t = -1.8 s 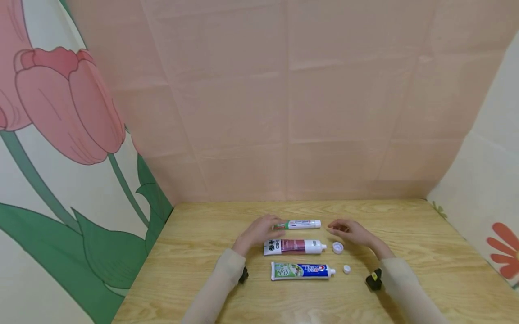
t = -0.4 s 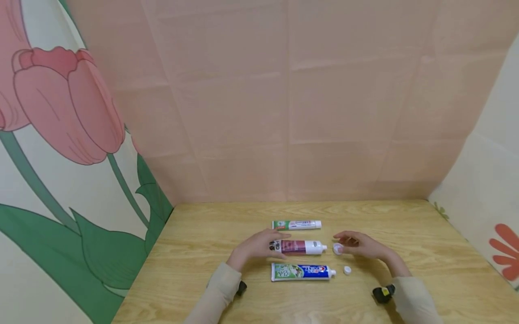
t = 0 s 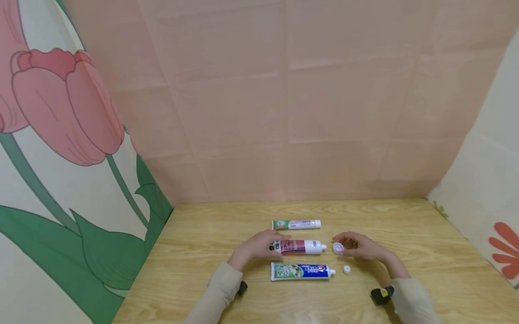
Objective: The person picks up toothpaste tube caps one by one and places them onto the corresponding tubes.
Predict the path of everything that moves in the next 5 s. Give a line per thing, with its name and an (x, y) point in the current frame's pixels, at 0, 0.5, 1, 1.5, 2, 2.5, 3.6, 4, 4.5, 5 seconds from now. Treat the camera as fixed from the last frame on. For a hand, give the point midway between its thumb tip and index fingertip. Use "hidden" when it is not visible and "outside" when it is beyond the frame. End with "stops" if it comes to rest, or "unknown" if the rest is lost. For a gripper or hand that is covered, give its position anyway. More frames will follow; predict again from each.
large white toothpaste cap: (338, 248) (338, 247) (338, 244) (337, 241) (335, 247) (334, 245) (331, 242) (331, 239) (331, 235) (332, 233)
right hand: (348, 247) (348, 248) (347, 246) (346, 244) (343, 248) (343, 246) (338, 246) (338, 241) (338, 238) (339, 235)

